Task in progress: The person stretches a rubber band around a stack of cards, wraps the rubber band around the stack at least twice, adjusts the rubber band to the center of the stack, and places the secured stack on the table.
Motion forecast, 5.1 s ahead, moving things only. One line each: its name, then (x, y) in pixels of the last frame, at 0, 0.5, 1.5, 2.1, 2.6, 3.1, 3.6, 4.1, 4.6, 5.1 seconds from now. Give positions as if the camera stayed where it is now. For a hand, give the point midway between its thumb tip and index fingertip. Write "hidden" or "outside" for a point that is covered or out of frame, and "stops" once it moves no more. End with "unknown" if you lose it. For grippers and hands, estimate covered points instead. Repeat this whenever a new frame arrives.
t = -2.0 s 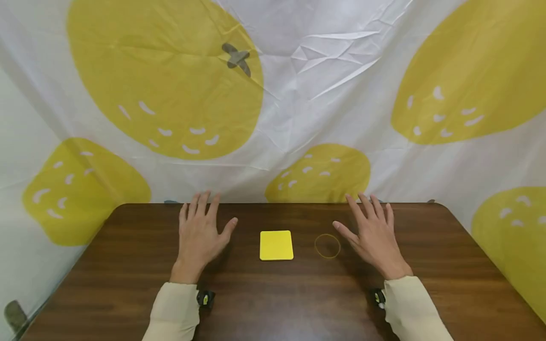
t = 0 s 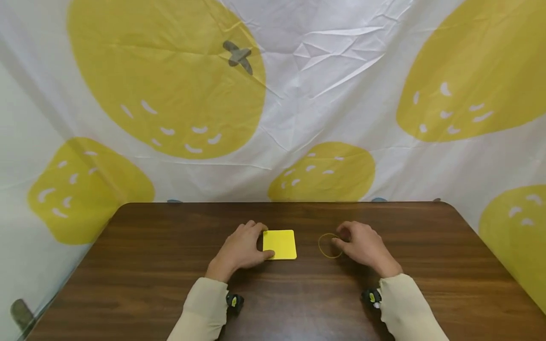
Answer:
stack of cards with yellow top: (279, 244) (280, 245) (277, 244) (280, 243) (285, 241) (284, 243) (285, 243) (288, 244) (289, 242) (290, 234)
yellow rubber band: (330, 245) (330, 245) (330, 246) (330, 247) (330, 248) (331, 246) (332, 246) (331, 236) (337, 213) (350, 209)
right hand: (334, 232) (331, 234) (333, 235) (337, 235) (331, 237) (332, 237) (331, 236) (329, 226) (337, 204) (343, 197)

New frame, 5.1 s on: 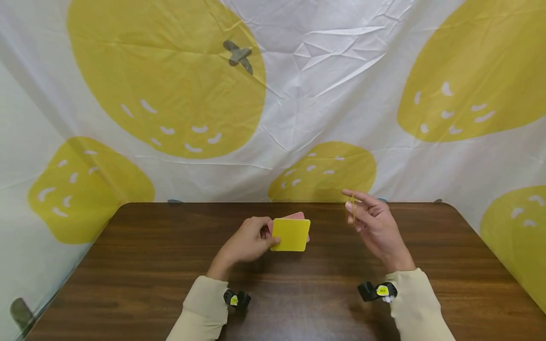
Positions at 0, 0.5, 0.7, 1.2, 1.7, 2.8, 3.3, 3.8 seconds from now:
stack of cards with yellow top: (290, 234) (289, 219) (289, 217) (297, 229) (298, 241) (301, 241) (301, 242) (301, 236)
yellow rubber band: (351, 209) (328, 219) (321, 226) (315, 230) (311, 238) stops
left hand: (277, 236) (279, 226) (281, 225) (287, 236) (288, 247) (292, 243) (292, 244) (292, 239)
right hand: (343, 197) (320, 215) (314, 222) (307, 227) (304, 235) (306, 237) (307, 238) (305, 242)

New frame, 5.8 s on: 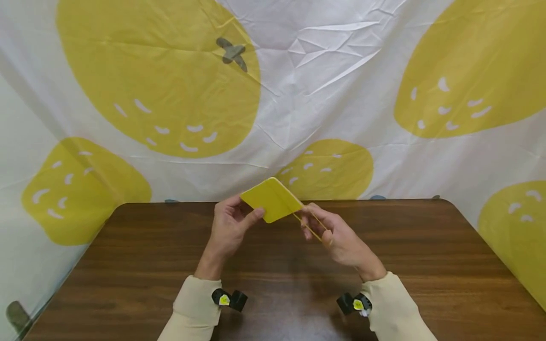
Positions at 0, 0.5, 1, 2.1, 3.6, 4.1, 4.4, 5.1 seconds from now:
stack of cards with yellow top: (271, 200) (290, 223) (293, 225) (294, 221) (292, 224) stops
yellow rubber band: (299, 210) (303, 222) (304, 224) (307, 221) (305, 224) stops
left hand: (269, 201) (279, 223) (278, 222) (281, 220) (281, 208) (281, 209) (281, 209) (283, 214)
right hand: (308, 222) (305, 216) (304, 213) (313, 207) stops

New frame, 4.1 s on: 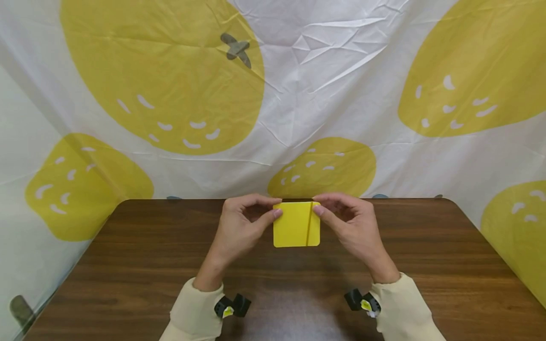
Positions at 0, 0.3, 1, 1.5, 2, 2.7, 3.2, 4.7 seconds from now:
left hand: (284, 207) (284, 207) (286, 211) (288, 212) (291, 211) (287, 210) (289, 209) (294, 214)

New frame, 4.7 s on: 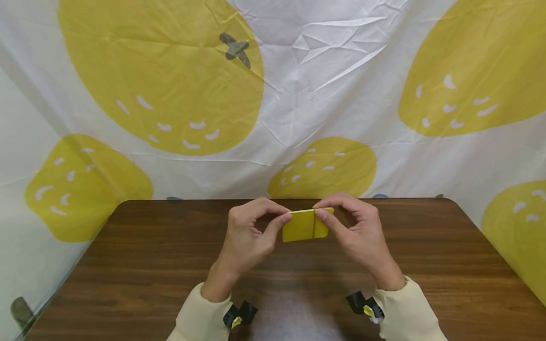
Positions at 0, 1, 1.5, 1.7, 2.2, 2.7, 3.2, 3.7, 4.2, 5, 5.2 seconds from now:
stack of cards with yellow top: (306, 224) (310, 229) (308, 228) (306, 226) (292, 211) (302, 199) (305, 191) (308, 190) (305, 192) stops
yellow rubber band: (314, 224) (315, 230) (312, 229) (310, 226) (295, 211) (306, 199) (309, 191) (311, 190) (308, 192) stops
left hand: (294, 214) (298, 216) (295, 215) (292, 214) (275, 201) (282, 203) (289, 215) (291, 215) stops
right hand: (316, 209) (309, 213) (309, 210) (311, 208) (308, 223) (316, 215) (318, 211) (315, 213) (311, 214) (308, 217) (306, 218)

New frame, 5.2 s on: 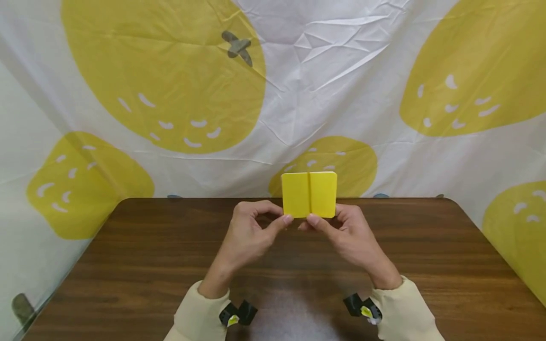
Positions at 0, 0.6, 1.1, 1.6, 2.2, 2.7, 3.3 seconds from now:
stack of cards with yellow top: (309, 194) (309, 194) (306, 202) (299, 209) (292, 216) (290, 235) (288, 246)
yellow rubber band: (309, 194) (308, 194) (306, 202) (299, 209) (292, 216) (290, 235) (286, 246)
left hand: (294, 216) (294, 216) (289, 222) (287, 210) (281, 213) (284, 236) (282, 245)
right hand: (308, 216) (306, 216) (319, 201) (314, 210) (307, 215) (301, 233) (297, 243)

